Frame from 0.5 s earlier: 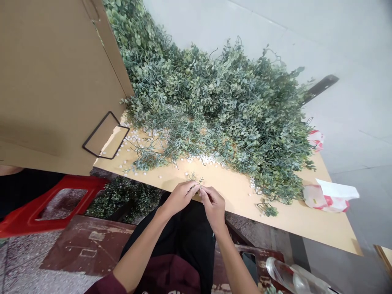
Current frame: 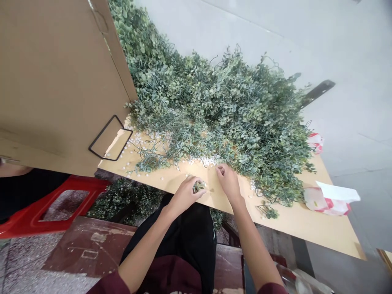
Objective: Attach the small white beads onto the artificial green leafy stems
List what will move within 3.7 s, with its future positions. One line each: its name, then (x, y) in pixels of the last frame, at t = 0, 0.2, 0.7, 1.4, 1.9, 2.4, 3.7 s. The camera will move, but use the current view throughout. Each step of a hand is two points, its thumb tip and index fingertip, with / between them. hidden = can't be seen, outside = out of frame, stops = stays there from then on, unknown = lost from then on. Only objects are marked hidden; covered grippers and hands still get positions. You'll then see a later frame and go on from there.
small green leafy sprig: (198, 186) (199, 186) (203, 192) (202, 195) stops
small white bead: hidden (219, 170) (212, 190) (212, 192) (210, 193) stops
left hand: (204, 191)/(203, 184) (204, 189)/(203, 182) (202, 191)/(208, 192) (205, 192)/(204, 200) stops
right hand: (218, 169)/(216, 170) (217, 171)/(216, 174) (214, 189)/(211, 191) (213, 190)/(212, 193) (212, 192)/(211, 196) stops

